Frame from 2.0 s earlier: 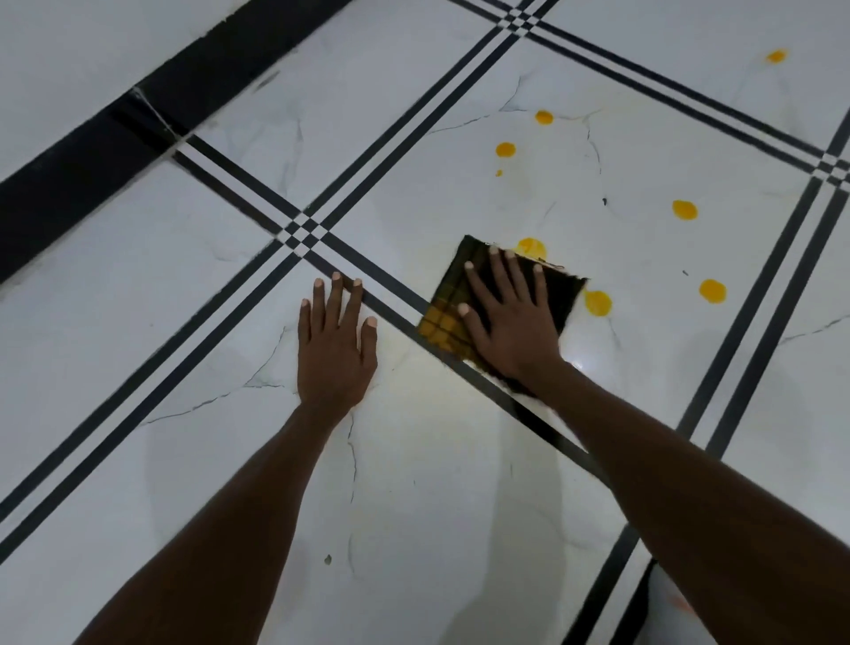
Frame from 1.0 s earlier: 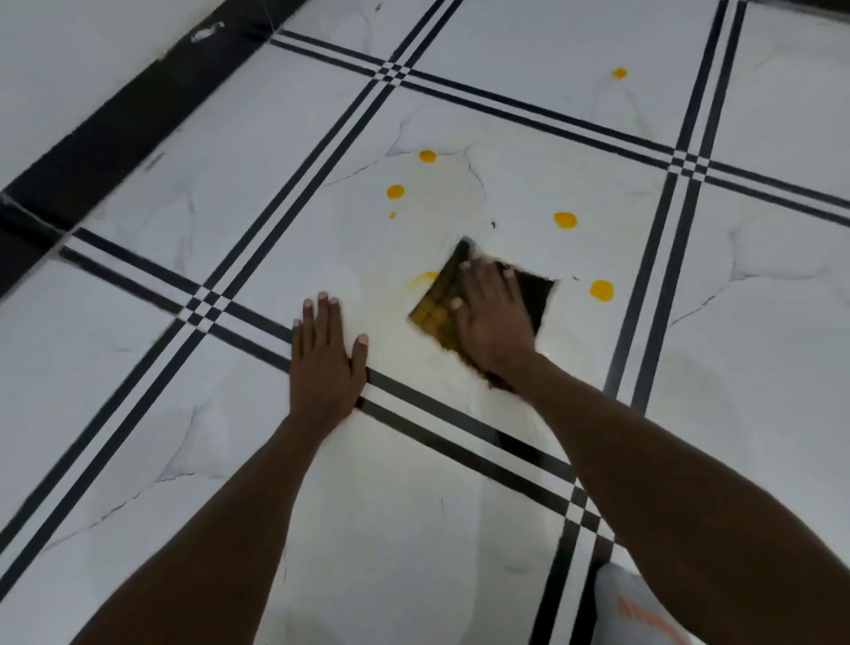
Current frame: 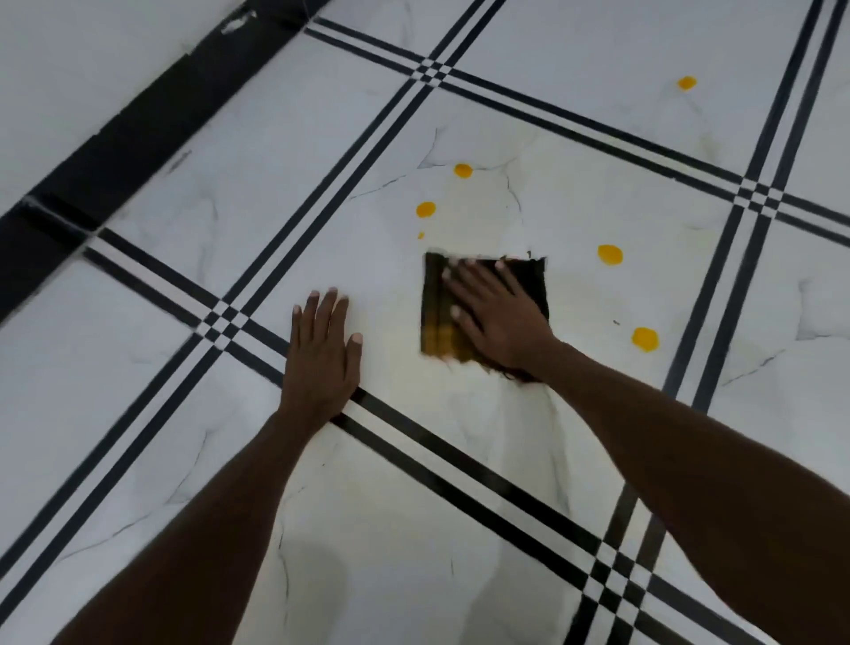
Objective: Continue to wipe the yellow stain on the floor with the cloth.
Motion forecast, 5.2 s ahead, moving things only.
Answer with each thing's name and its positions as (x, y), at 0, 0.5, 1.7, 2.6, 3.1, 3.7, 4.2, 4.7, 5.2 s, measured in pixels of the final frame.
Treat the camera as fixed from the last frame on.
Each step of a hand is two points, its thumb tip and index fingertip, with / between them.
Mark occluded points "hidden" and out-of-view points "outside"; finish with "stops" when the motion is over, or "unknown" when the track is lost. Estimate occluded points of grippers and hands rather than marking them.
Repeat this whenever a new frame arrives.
yellow and black plaid cloth: (483, 313) (488, 290) (524, 391) (529, 337) (560, 300) (612, 329) (551, 304) (512, 282) (492, 169)
left hand: (353, 335)/(341, 299) (350, 315)/(340, 277) (434, 327)/(430, 284) (521, 281)/(511, 260) (482, 315)/(507, 303) (431, 294)/(416, 263) (431, 293)/(411, 256) (426, 295)/(411, 258) (377, 250)/(359, 220)
right hand: (457, 307)/(452, 270) (463, 278)/(466, 242) (498, 390)/(491, 342) (571, 304)/(579, 296) (595, 348)/(595, 331) (586, 329)/(592, 292) (533, 310)/(523, 271) (491, 288)/(482, 252) (472, 163)/(475, 146)

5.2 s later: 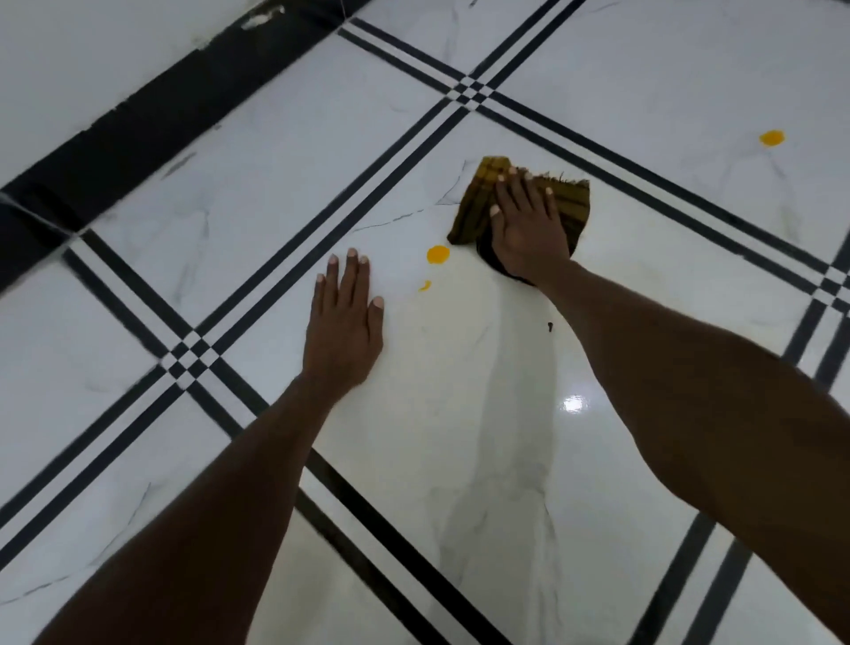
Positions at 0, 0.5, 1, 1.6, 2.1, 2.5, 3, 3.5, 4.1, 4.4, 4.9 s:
yellow and black plaid cloth: (521, 217) (524, 220) (510, 272) (504, 237) (499, 247) (560, 341) (675, 323) (655, 230) (671, 233) (738, 246) (784, 221)
left hand: (372, 299)/(358, 259) (370, 299)/(355, 258) (369, 298)/(356, 259) (369, 299)/(356, 259) (371, 300)/(358, 260) (370, 302)/(354, 265) (569, 273)/(569, 234) (566, 272)/(571, 229) (567, 271)/(571, 229) (593, 235)/(581, 211) (642, 194)/(650, 159)
right hand: (497, 210)/(504, 186) (494, 217)/(498, 189) (486, 279)/(475, 242) (473, 234)/(481, 199) (468, 246)/(476, 212) (539, 353)/(530, 308) (653, 331)/(650, 282) (625, 233)/(621, 203) (638, 229)/(646, 200) (707, 246)/(714, 209) (765, 223)/(761, 189)

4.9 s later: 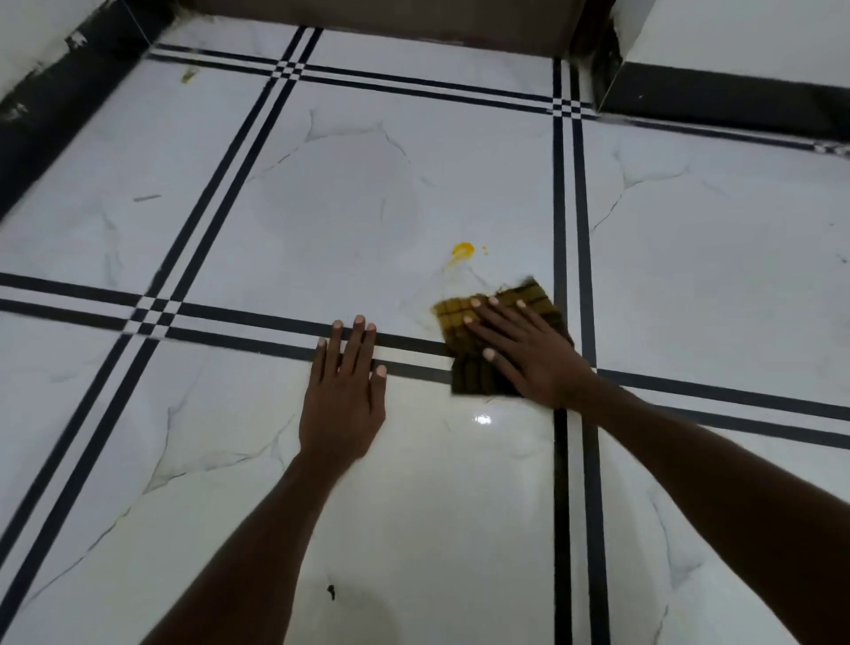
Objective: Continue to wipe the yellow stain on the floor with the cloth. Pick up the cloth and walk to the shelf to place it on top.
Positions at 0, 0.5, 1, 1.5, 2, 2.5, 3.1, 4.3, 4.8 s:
yellow and black plaid cloth: (502, 339) (452, 309) (436, 308) (427, 316) (441, 310) (448, 311) (449, 362) hidden hidden
left hand: (374, 367)/(366, 326) (375, 367)/(365, 325) (374, 366)/(364, 325) (373, 366)/(364, 326) (372, 367)/(364, 326) (373, 367)/(366, 326) (433, 356)/(394, 346) unknown
right hand: (489, 348)/(473, 314) (431, 327)/(415, 297) (415, 323)/(401, 293) (404, 331)/(391, 299) (412, 314)/(410, 284) (418, 312)/(417, 281) (479, 352)/(500, 323) unknown

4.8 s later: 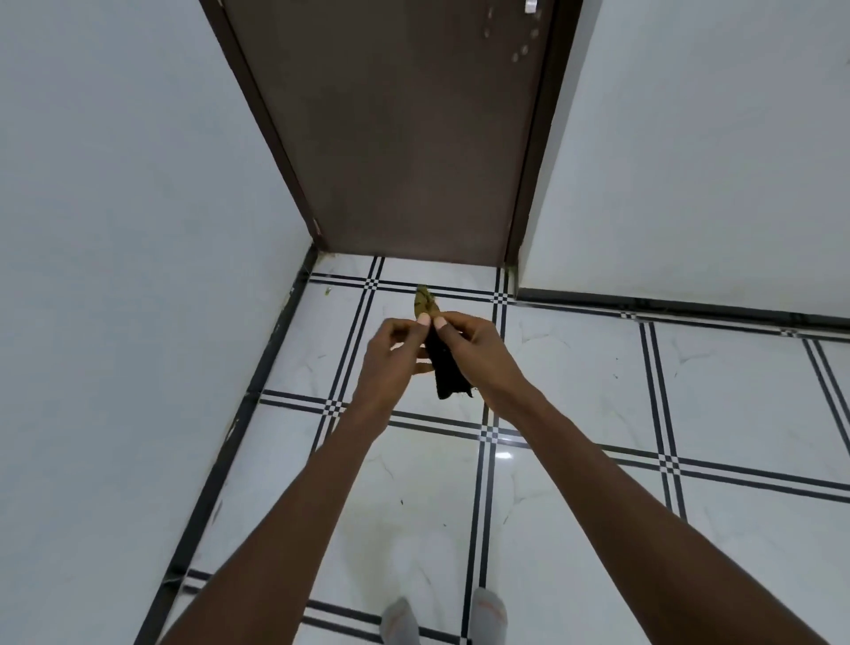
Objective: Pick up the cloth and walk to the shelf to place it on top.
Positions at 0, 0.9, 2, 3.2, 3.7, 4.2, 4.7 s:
yellow and black plaid cloth: (442, 348) (428, 377) (356, 427) (379, 424) (419, 424) (427, 395) (412, 412)
left hand: (421, 319)/(422, 328) (383, 302)/(394, 312) (301, 405)/(349, 435) (325, 408)/(319, 378) (329, 382)/(327, 363) (359, 389)/(351, 364) (324, 354)/(336, 349)
right hand: (439, 321)/(421, 319) (483, 378)/(480, 354) (339, 406)/(335, 378) (439, 387)/(423, 352) (473, 369)/(455, 349) (462, 359)/(472, 347) (463, 351)/(459, 361)

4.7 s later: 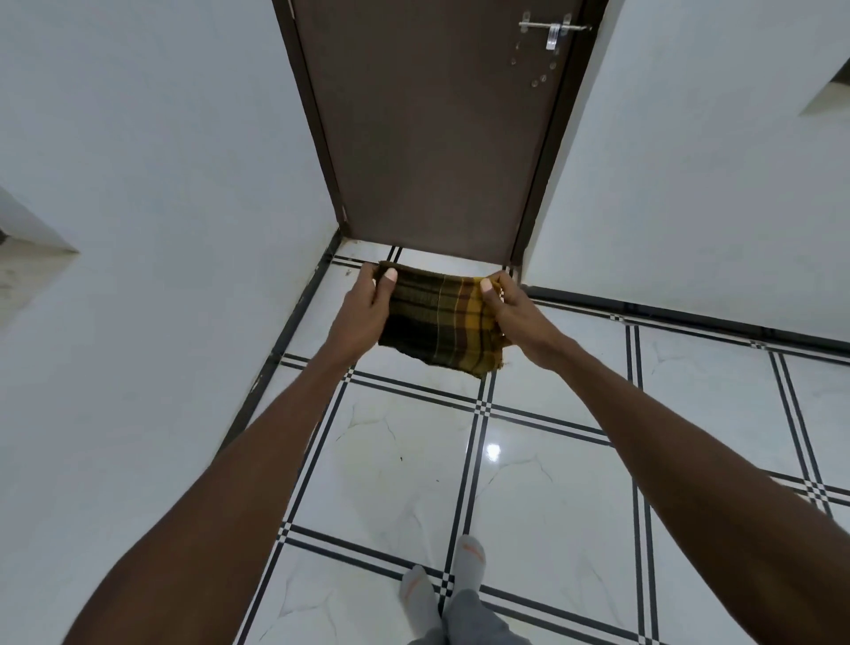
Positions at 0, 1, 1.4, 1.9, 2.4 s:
yellow and black plaid cloth: (442, 319) (405, 339) (328, 454) outside hidden
left hand: (392, 273)/(395, 276) (359, 331)/(359, 333) (264, 470)/(267, 454) outside unknown
right hand: (480, 280)/(475, 290) (439, 321)/(433, 321) (357, 426)/(348, 417) outside unknown

